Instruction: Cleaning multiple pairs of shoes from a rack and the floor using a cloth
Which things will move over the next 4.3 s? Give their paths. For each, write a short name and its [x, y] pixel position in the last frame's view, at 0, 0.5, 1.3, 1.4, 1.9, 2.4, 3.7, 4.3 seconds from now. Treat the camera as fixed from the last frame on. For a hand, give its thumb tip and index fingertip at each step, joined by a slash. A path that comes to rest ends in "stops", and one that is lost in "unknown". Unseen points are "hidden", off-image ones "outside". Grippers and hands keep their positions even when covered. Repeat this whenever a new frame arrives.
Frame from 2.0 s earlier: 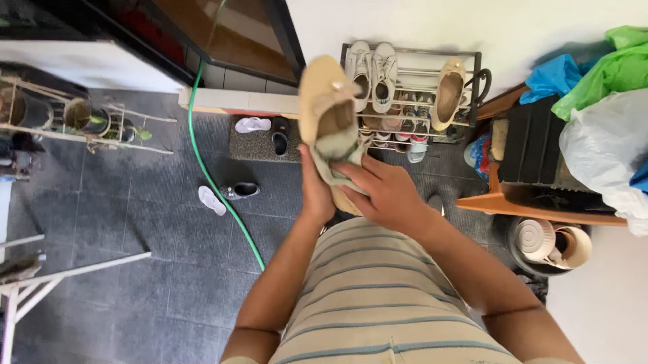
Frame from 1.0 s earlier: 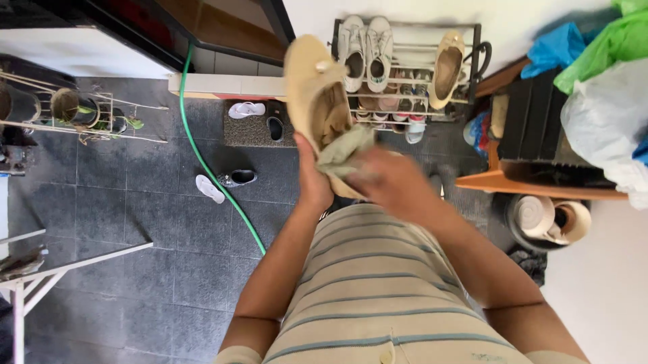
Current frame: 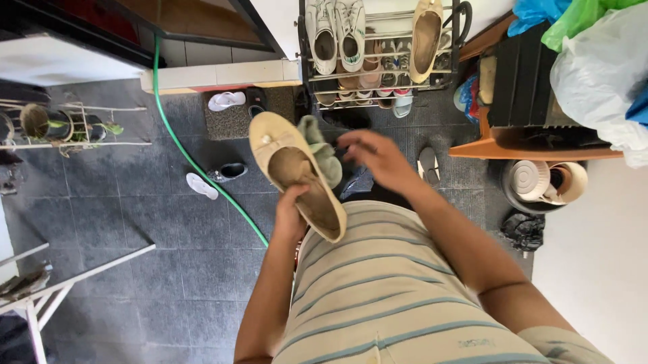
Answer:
beige ballet flat: [297, 176] [293, 200] [311, 192] [310, 187] [303, 176] [342, 178] [370, 117] [369, 88]
beige ballet flat: [425, 38] [435, 44] [344, 132] [327, 150] [331, 179] [365, 183] [387, 110] [384, 86]
pale green cloth: [320, 152] [308, 186] hidden hidden hidden hidden [351, 166] [345, 179]
left hand: [306, 186]/[301, 173] [303, 223]/[293, 205] [317, 187]/[314, 181] [314, 181]/[313, 176] [320, 164]/[325, 162] [343, 163]/[351, 172] [356, 156]/[352, 168] [350, 181]/[352, 182]
right hand: [350, 148]/[338, 139] [415, 97]/[421, 72] [372, 172]/[376, 169] [367, 185]/[355, 181] [350, 226]/[330, 206] [354, 222]/[363, 212] [375, 151]/[380, 151] [370, 113]/[370, 105]

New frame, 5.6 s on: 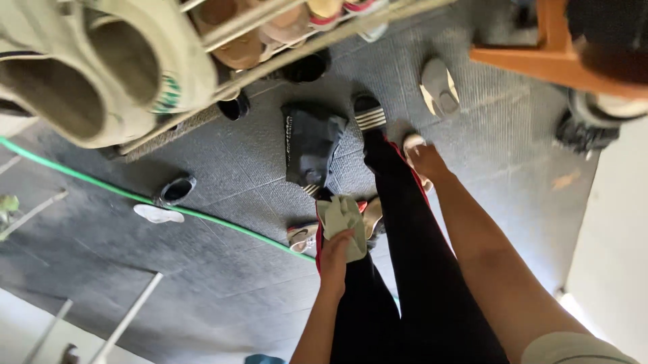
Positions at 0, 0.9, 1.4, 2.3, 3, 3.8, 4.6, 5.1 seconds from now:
pale green cloth: [342, 226] [393, 146] [432, 78] [396, 188] outside hidden hidden hidden
pair of cream bow sandals: [439, 87] [439, 87] [475, 79] [407, 185] outside outside outside outside
left hand: [345, 235]/[352, 227] [404, 171]/[408, 156] [426, 89]/[428, 82] [459, 224]/[413, 185] outside unknown
right hand: [406, 151]/[411, 153] [460, 151]/[454, 151] [472, 91]/[507, 73] [409, 211]/[420, 206] outside unknown

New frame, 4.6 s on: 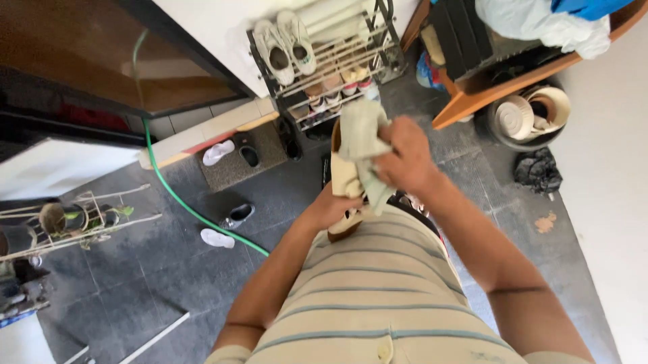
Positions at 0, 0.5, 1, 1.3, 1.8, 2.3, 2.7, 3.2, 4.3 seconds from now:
pale green cloth: [364, 147] [391, 147] [345, 217] [349, 161] [336, 185] [325, 207] [305, 186] [327, 196] [354, 239]
pair of cream bow sandals: [344, 187] [338, 171] [251, 148] [296, 176] [289, 168] [310, 165] [359, 141] [365, 129] [345, 94]
left hand: [367, 204]/[365, 173] [339, 191]/[349, 175] [277, 160]/[270, 139] [303, 215]/[311, 186] [315, 182]/[302, 162] [332, 169]/[320, 162] [313, 172]/[305, 166] [328, 190]/[328, 187] [357, 236]/[354, 234]
right hand: [369, 160]/[381, 147] [401, 148]/[432, 129] [356, 222]/[344, 203] [355, 163]/[359, 140] [336, 189]/[332, 171] [338, 189]/[339, 175] [369, 166]/[372, 158] [371, 151]/[375, 146] [345, 115]/[346, 111]

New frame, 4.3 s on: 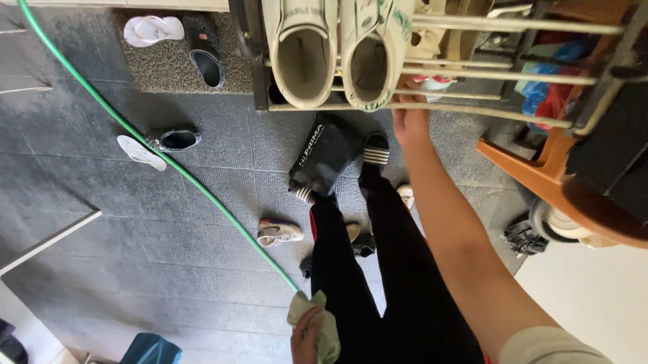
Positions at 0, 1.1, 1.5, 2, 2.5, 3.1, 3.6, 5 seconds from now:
pale green cloth: [314, 324] [201, 286] [262, 251] [348, 230] [377, 165] [412, 82] [399, 141] outside
olive green loafer: hidden [423, 203] [423, 203] [423, 203] [423, 203] [427, 139] [442, 152] outside
olive green loafer: [351, 232] [351, 232] [351, 232] [351, 232] [365, 172] [366, 166] [373, 169] outside
left hand: [320, 321]/[318, 309] [202, 270]/[207, 250] [276, 241]/[281, 228] [356, 227]/[357, 216] [385, 161]/[387, 150] [411, 105]/[414, 111] [408, 148]/[411, 143] outside
right hand: [399, 90]/[406, 79] [372, 272]/[368, 266] [332, 256]/[331, 252] [340, 221]/[339, 218] [359, 189]/[361, 190] [357, 174]/[362, 181] [354, 173]/[358, 182] [501, 362]/[505, 333]

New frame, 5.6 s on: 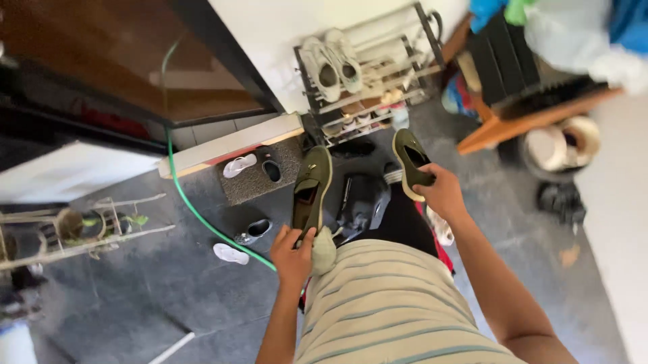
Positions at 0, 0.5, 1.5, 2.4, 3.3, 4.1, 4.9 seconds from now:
pale green cloth: [323, 251] [353, 215] [326, 196] [369, 136] [365, 165] [320, 157] [354, 185]
olive green loafer: [311, 192] [310, 184] [316, 142] [311, 131] [309, 183] [371, 203] [315, 163]
olive green loafer: [412, 164] [414, 48] [393, 34] stops
left hand: [312, 228]/[307, 243] [332, 201]/[331, 218] [349, 174]/[360, 190] [330, 176]/[333, 189] [286, 176]/[297, 160] [374, 195]/[342, 167] [342, 189]/[303, 171]
right hand: [413, 188]/[417, 173] [420, 89]/[418, 80] [337, 155]/[328, 134] [388, 113]/[372, 108] [343, 168]/[346, 139] [304, 150]/[286, 155] [368, 187]/[369, 183]

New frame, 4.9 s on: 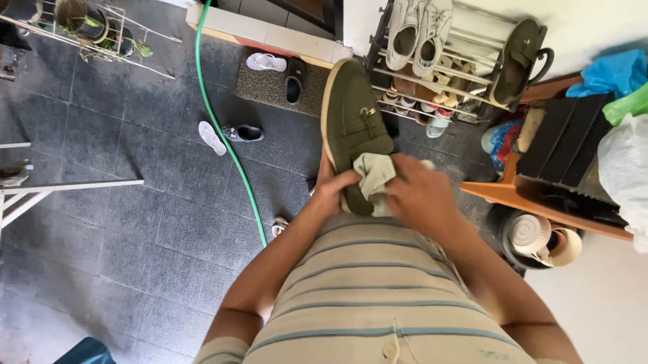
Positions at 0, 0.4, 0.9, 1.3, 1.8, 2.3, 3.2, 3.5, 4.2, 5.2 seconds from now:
pale green cloth: [377, 179] [382, 199] [397, 164] [382, 164] [403, 188] [387, 181] [410, 122] [370, 148] [355, 148] [405, 139]
olive green loafer: [354, 129] [352, 123] [323, 109] [346, 108] [334, 114] [347, 112] [359, 145] [339, 136] [327, 132] [376, 129]
left hand: [364, 175]/[340, 131] [334, 141]/[327, 120] [300, 113]/[301, 101] [324, 120]/[318, 102] [306, 108]/[333, 107] [313, 106]/[322, 108] [366, 145]/[346, 129] [341, 123]/[358, 132] [327, 122]/[339, 122] [389, 130]/[370, 106]
right hand: [387, 190]/[391, 188] [372, 201]/[372, 193] [411, 183]/[408, 144] [375, 198]/[361, 178] [411, 159]/[398, 140] [397, 189]/[376, 174] [425, 119]/[437, 104] [367, 165]/[369, 130] [358, 145]/[349, 128] [410, 147]/[412, 129]

